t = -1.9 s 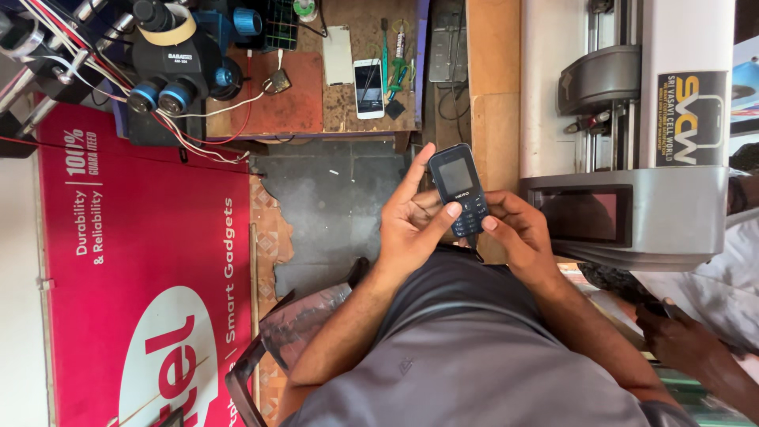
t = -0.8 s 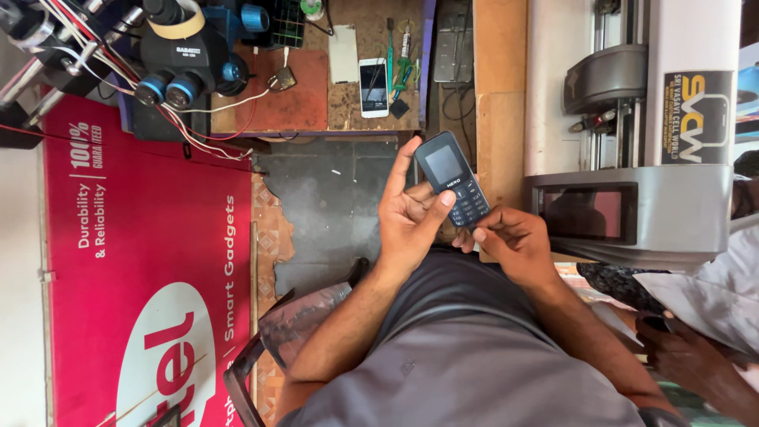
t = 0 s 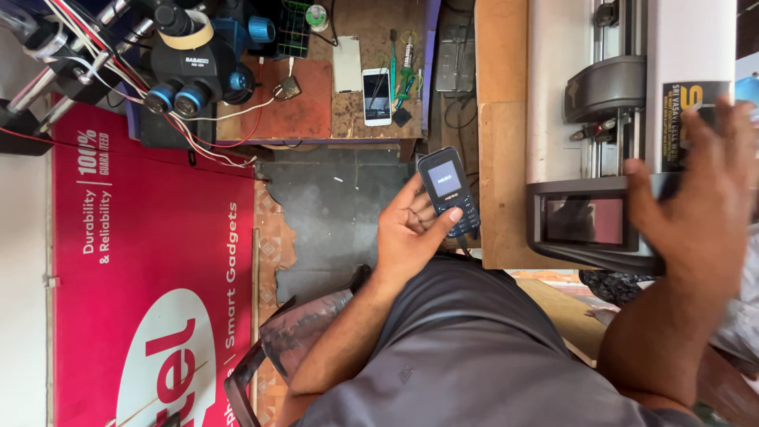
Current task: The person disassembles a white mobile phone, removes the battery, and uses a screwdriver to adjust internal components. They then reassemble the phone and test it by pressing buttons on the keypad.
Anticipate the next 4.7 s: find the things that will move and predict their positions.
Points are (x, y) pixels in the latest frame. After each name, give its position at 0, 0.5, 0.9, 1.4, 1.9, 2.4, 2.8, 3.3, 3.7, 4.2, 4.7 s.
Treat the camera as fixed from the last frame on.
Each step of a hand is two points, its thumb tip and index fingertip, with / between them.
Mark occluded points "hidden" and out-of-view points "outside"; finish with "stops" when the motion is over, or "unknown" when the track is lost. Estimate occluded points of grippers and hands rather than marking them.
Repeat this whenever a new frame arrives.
right hand: (631, 160)/(687, 121) (612, 167)/(674, 109) stops

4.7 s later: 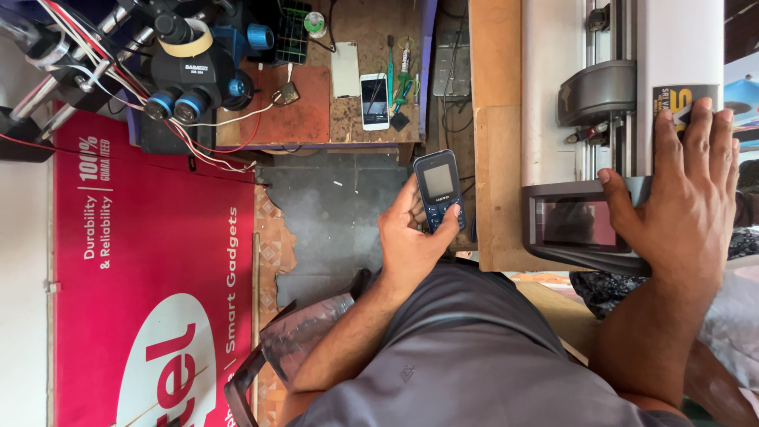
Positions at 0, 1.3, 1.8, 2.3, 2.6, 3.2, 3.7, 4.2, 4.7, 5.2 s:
dark blue keypad phone: (440, 192) (442, 193) (440, 192) (440, 192) (441, 191) (441, 187) (441, 187) (429, 159) (420, 143) (421, 140)
left hand: (456, 210)/(433, 164) (457, 209)/(412, 159) (457, 209)/(412, 157) (456, 209)/(411, 157) (457, 208)/(412, 155) (456, 206)/(412, 152) (457, 206)/(411, 152) (445, 172)/(403, 129) (436, 155)/(394, 111) (438, 153)/(397, 108)
right hand: (604, 171)/(667, 113) (603, 170)/(668, 111) (604, 171)/(666, 111) (603, 169)/(668, 112) (603, 170)/(668, 112) (604, 168)/(668, 114) (603, 169)/(668, 112) (629, 172)/(659, 149) (622, 178)/(653, 153) (620, 179)/(652, 152)

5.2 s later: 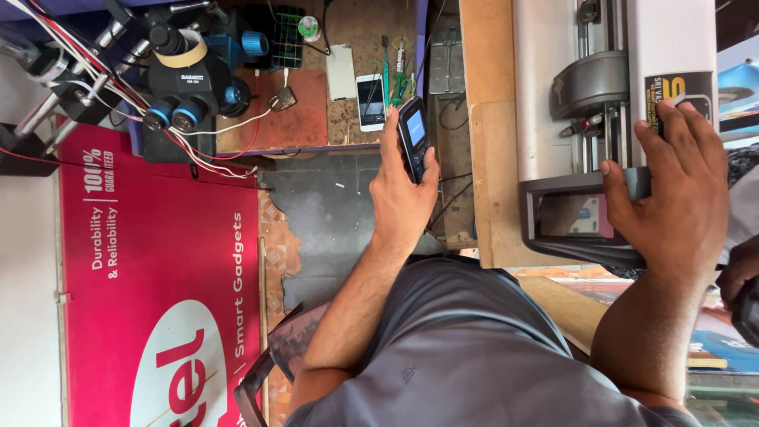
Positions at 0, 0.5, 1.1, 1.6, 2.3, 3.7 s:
dark blue keypad phone: (414, 140) (413, 139) (424, 160) (427, 163) (500, 285) hidden
black charging cable: hidden hidden (456, 207) (459, 212) hidden outside
left hand: (431, 152)/(388, 109) (431, 151)/(388, 108) (438, 167)/(392, 128) (418, 156)/(398, 124) (506, 264)/(506, 225) unknown
right hand: (616, 171)/(646, 142) (616, 170)/(647, 142) (545, 216)/(558, 198) (450, 209)/(465, 201) (504, 332)/(507, 299) outside

